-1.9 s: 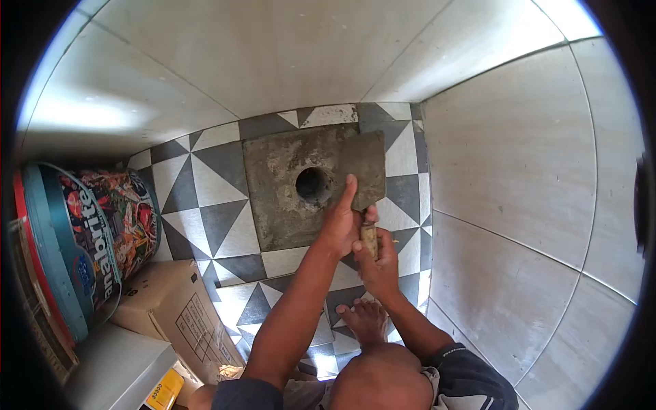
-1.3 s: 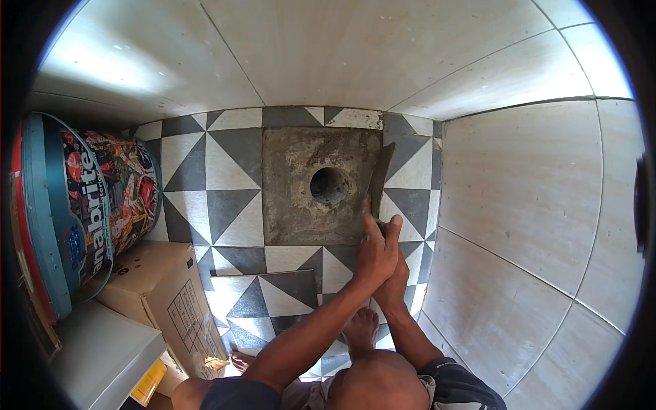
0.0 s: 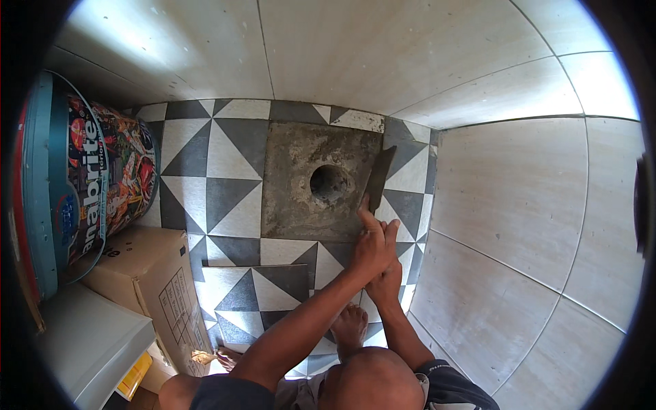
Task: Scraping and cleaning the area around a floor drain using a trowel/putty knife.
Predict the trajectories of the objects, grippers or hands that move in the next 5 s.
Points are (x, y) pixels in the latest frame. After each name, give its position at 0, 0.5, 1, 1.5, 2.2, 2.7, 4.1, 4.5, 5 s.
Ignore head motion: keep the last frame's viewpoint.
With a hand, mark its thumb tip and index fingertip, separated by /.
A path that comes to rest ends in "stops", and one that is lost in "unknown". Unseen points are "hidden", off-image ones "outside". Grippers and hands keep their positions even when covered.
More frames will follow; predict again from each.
metal trowel with wooden handle: (377, 187) (374, 171) (378, 165) (380, 181) (386, 174) (393, 167) (361, 176) (358, 169) (362, 168)
left hand: (397, 217)/(364, 195) (390, 198)/(357, 176) (398, 201)/(365, 176) (399, 224)/(364, 188) (407, 228)/(373, 182) (413, 218)/(378, 178) (388, 231)/(353, 184) (360, 233)/(338, 184) (281, 203)/(255, 173)
right hand: (369, 246)/(384, 223) (359, 233)/(377, 208) (368, 225)/(391, 197) (369, 240)/(383, 216) (374, 233)/(386, 209) (383, 226)/(395, 204) (347, 235)/(346, 227) (361, 214)/(350, 218) (362, 214)/(339, 218)

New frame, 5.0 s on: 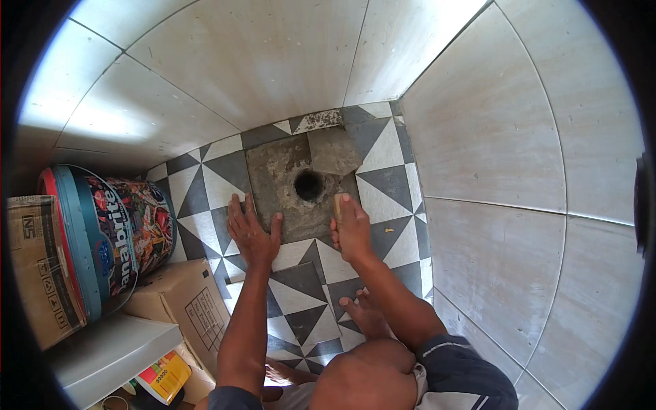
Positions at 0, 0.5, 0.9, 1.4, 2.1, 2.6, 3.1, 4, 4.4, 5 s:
metal trowel with wooden handle: (336, 161) (332, 165) (346, 181) (325, 186) (315, 137) (337, 130) (335, 125) (348, 124) (337, 128) (339, 128)
left hand: (278, 214)/(248, 195) (276, 212)/(247, 194) (274, 216)/(248, 197) (274, 214)/(248, 195) (275, 211)/(249, 192) (283, 237)/(255, 213) (284, 237)/(253, 211) unknown
right hand: (348, 203)/(333, 213) (341, 198)/(332, 215) (321, 221)/(320, 229) (340, 226)/(351, 208) (345, 158)/(353, 143) (362, 149)/(375, 142) (362, 144)/(376, 137) (374, 145)/(390, 136) (363, 146)/(379, 138) (367, 147)/(383, 139)

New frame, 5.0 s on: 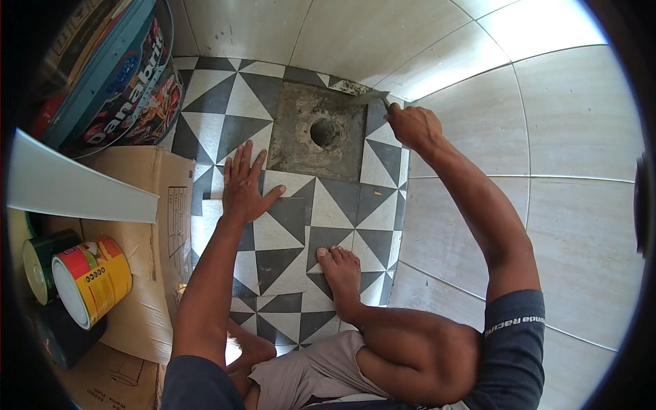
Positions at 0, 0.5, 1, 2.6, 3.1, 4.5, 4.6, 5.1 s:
metal trowel with wooden handle: (372, 97) (372, 92) (371, 97) (376, 97) (395, 95) (381, 109) (380, 109) (376, 105)
right hand: (388, 118)/(400, 119) (393, 112)/(403, 112) (390, 117)/(400, 115) (392, 116)/(401, 115) (404, 112)/(414, 110) (386, 134)/(389, 145) (388, 133)/(390, 145) (389, 128)/(393, 143)

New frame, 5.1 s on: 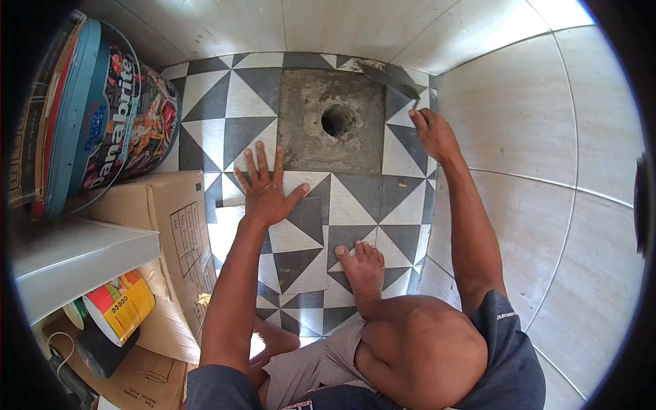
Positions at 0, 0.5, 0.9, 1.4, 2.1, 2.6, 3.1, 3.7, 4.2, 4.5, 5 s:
metal trowel with wooden handle: (397, 84) (396, 85) (362, 84) (337, 83) (351, 83) (397, 84) (393, 72) (402, 74) (398, 81) (405, 83) (407, 96)
right hand: (413, 111)/(420, 126) (410, 109)/(418, 122) (383, 113)/(396, 114) (357, 108)/(372, 107) (376, 103)/(391, 104) (418, 102)/(432, 111) (409, 91)/(428, 103) (417, 93)/(433, 99) (439, 97)/(443, 91) (443, 94)/(446, 96) (431, 118)/(435, 119)

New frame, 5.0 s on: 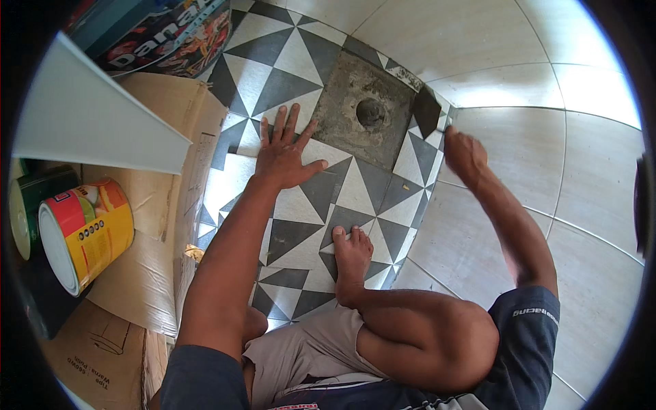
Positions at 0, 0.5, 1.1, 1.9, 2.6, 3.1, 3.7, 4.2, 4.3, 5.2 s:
metal trowel with wooden handle: (427, 114) (423, 95) (405, 171) (412, 124) (422, 139) (415, 176) (417, 137) (409, 145) (411, 148) (419, 146)
right hand: (442, 138)/(444, 140) (451, 117)/(451, 117) (442, 198)/(437, 188) (433, 127)/(435, 136) (439, 149)/(439, 150) (433, 193)/(434, 187) (445, 145)/(446, 147) (435, 156)/(435, 154) (435, 161)/(435, 158) (446, 165)/(441, 154)

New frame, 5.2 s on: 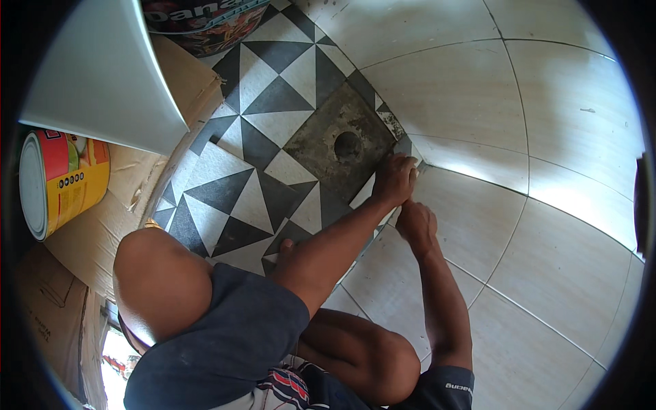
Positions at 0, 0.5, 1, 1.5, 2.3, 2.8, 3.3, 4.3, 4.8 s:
metal trowel with wooden handle: (390, 193) (376, 204) (366, 199) (371, 195) (394, 180) (391, 185) (380, 208) (327, 218) (329, 217)
left hand: (417, 172)/(416, 163) (400, 196)/(401, 180) (403, 189)/(403, 173) (406, 190)/(397, 166) (435, 207)/(422, 176) (437, 217)/(424, 189) (447, 215)/(435, 192) (332, 219)/(321, 224) (335, 208)/(321, 215)
right hand: (409, 216)/(407, 205) (393, 245)/(393, 234) (397, 238)/(393, 229) (396, 239)/(395, 228) (404, 217)/(411, 204) (403, 224)/(408, 205) (382, 251)/(388, 236) (309, 240)/(304, 233) (309, 231)/(301, 226)

